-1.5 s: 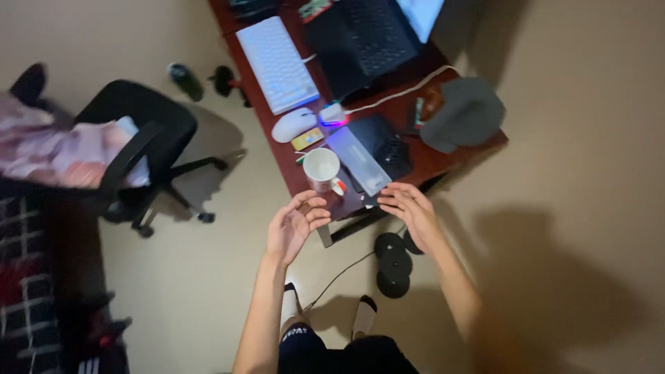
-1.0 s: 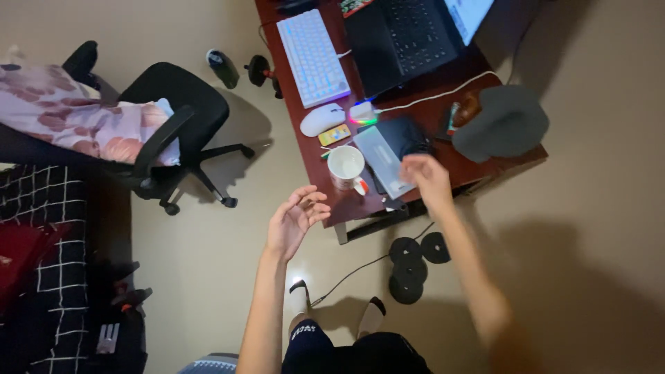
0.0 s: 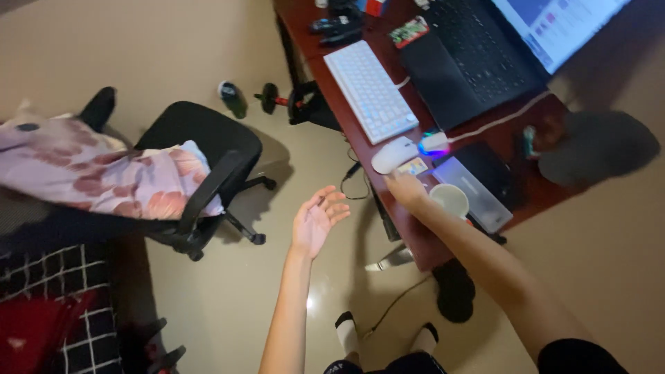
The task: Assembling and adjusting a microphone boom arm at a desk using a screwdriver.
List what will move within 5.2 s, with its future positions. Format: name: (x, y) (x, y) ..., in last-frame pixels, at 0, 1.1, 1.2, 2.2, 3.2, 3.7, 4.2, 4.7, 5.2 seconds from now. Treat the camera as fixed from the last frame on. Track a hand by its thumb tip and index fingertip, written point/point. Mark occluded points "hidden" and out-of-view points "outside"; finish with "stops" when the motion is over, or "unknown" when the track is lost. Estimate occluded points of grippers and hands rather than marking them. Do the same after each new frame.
green-handled screwdriver: hidden (630, 372) (629, 369) (492, 334) (483, 301) (487, 316) (499, 340) (514, 355) (516, 352)
black boom arm clamp with metal screw: (478, 262) (478, 262) (478, 262) (478, 262) (478, 262) (476, 259) (482, 279) stops
left hand: (315, 198)/(334, 188) (538, 352)/(552, 341) (540, 351)/(553, 340) (454, 315)/(466, 310) (465, 279)/(462, 277) (466, 278)/(470, 269) (470, 298)/(475, 288) stops
right hand: (395, 185)/(391, 178) (640, 369)/(634, 347) (635, 366)/(630, 347) (498, 329)/(505, 323) (476, 285)/(483, 273) (479, 297)/(478, 285) (505, 324)/(495, 309) (520, 347)/(520, 336) (525, 344)/(521, 334)

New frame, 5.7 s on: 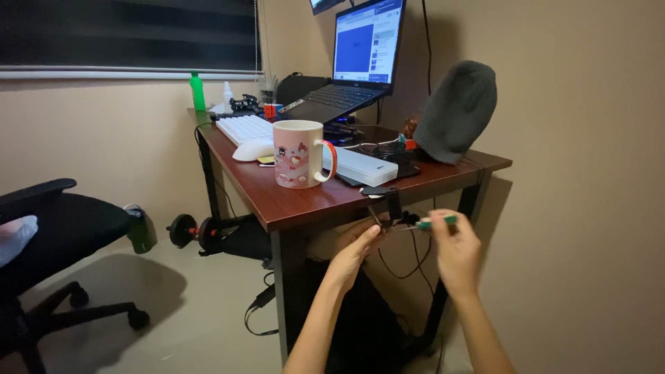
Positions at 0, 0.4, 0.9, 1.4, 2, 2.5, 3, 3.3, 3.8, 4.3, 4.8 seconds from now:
green-handled screwdriver: (430, 222) (405, 230) (402, 220) (399, 227) (398, 238) (374, 256) (368, 252) (371, 246) (369, 237) (375, 241) (374, 243)
left hand: (374, 228)/(382, 223) (378, 228)/(382, 221) (376, 236)/(370, 242) (371, 238)/(371, 232) (383, 224)/(370, 221) (387, 222)/(376, 225) (385, 222)/(375, 223) (384, 223)/(375, 224) (385, 221)/(377, 223) (383, 217)/(371, 222) (373, 218)/(371, 214)
right hand: (435, 216)/(431, 213) (407, 224)/(411, 213) (420, 205)/(405, 208) (411, 222)/(403, 222) (408, 227)/(392, 248) (373, 240)/(374, 254) (368, 239)/(364, 240) (359, 242)/(360, 237) (374, 238)/(354, 227) (370, 239)/(381, 233) (362, 247)/(381, 227)

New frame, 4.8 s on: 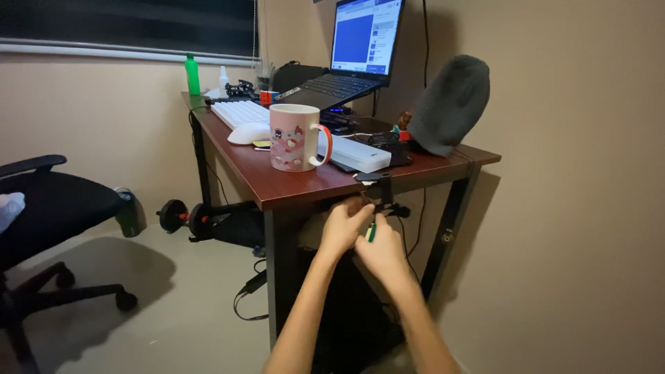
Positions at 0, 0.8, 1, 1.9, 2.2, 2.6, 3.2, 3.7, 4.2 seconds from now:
green-handled screwdriver: (371, 231) (403, 214) (398, 214) (395, 205) (396, 209) (398, 213) (404, 201) (425, 229) (366, 246)
left hand: (370, 206)/(369, 203) (378, 220)/(372, 228) (377, 220)/(371, 230) (379, 221)/(364, 234) (378, 222)/(364, 233) (378, 220)/(365, 232) (363, 220)/(369, 225) (354, 222)/(373, 226) (343, 233)/(363, 237)
right hand: (359, 233)/(377, 216) (400, 208)/(406, 212) (412, 195)/(403, 200) (409, 190)/(388, 193) (404, 194)/(399, 198) (395, 203)/(397, 204) (422, 190)/(418, 186) (426, 231)/(436, 221) (355, 270)/(354, 258)

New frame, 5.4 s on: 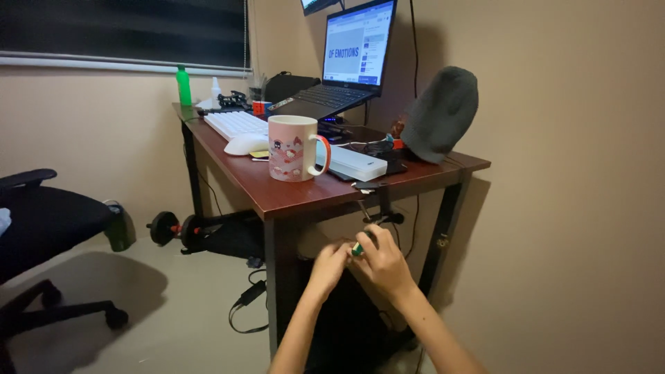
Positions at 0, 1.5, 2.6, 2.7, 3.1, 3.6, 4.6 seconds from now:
black boom arm clamp with metal screw: (378, 201) (382, 212) stops
left hand: (345, 243)/(356, 246) (389, 209)/(383, 204) (393, 209)/(386, 205) (393, 209)/(386, 205) (395, 209)/(387, 205) (396, 210)/(388, 206) (396, 204)/(386, 203)
right hand: (352, 252)/(358, 233) (353, 249)/(364, 240) (394, 200)/(383, 213) (392, 202)/(383, 216) (396, 203)/(390, 216) (416, 193)/(402, 199) (361, 278)/(366, 267)

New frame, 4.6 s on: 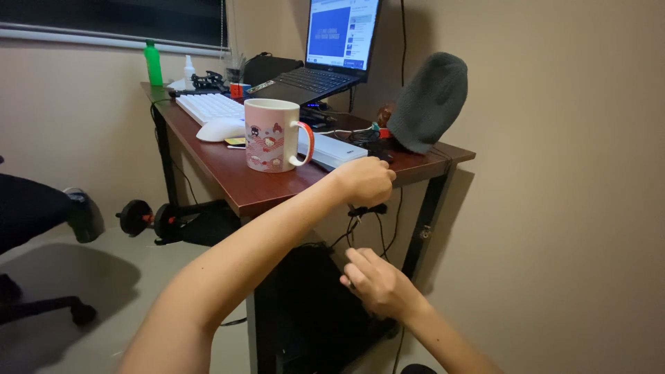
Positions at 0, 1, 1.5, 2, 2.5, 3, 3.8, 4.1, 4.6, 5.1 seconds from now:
green-handled screwdriver: hidden (345, 255) (347, 261) hidden hidden hidden (342, 247) (355, 235) (377, 216) hidden
right hand: (343, 276)/(348, 266) (330, 268)/(335, 255) (332, 274)/(337, 263) (340, 258)/(331, 242) (331, 235)/(344, 233) (317, 243)/(327, 245) (333, 228)/(338, 239) (373, 219)/(370, 239) (416, 194)/(394, 210) (403, 183)/(394, 189)

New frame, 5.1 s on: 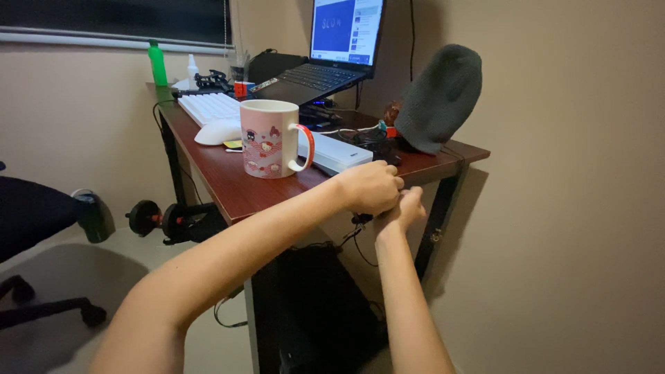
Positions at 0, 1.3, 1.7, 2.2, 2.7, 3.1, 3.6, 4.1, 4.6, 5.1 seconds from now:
green-handled screwdriver: hidden hidden hidden hidden (350, 225) (342, 225) (345, 243) (348, 242) (351, 241) hidden
black boom arm clamp with metal screw: (367, 214) (372, 207) stops
left hand: (385, 206)/(381, 202) (411, 174)/(396, 184) (412, 173)/(395, 182) (413, 175)/(396, 181) (415, 172)/(397, 181) (416, 176)/(394, 185) (411, 177)/(393, 185) (361, 219)/(356, 217) (352, 206)/(354, 203) (353, 204)/(350, 205)
right hand: (413, 187)/(404, 193) (390, 189)/(372, 199) (376, 197)/(371, 203) (365, 204)/(356, 210) (365, 218)/(344, 216) (371, 220)/(337, 224) (374, 222)/(334, 247) (377, 224)/(339, 231) (361, 234)/(351, 231) (361, 233)/(353, 233)

